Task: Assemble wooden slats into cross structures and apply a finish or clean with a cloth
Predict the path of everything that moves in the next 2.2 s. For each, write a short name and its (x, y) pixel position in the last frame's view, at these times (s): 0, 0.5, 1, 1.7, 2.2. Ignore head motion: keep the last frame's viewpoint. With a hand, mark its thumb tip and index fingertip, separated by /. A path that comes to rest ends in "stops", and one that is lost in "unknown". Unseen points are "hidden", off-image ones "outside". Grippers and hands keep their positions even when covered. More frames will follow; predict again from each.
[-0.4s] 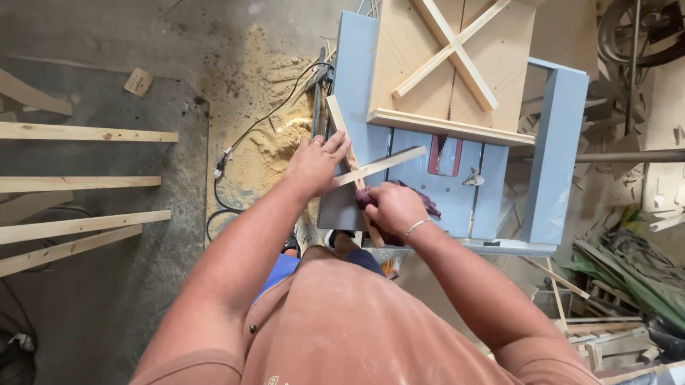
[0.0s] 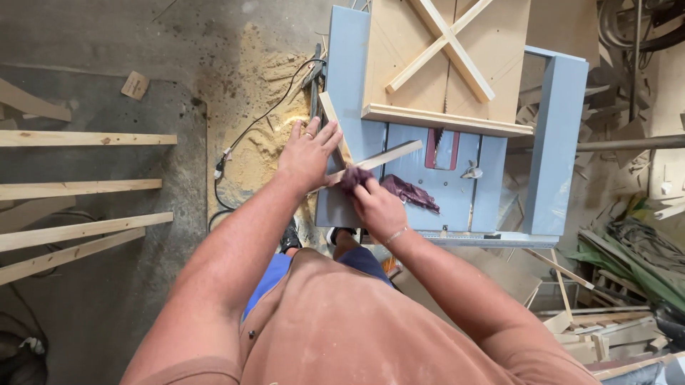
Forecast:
purple cloth: (383, 186) (392, 193) (402, 196) (392, 191) (378, 177)
right hand: (352, 197)/(355, 187) (353, 197)/(355, 188) (352, 194)/(353, 182) (347, 181)/(345, 171) (362, 182)/(358, 172)

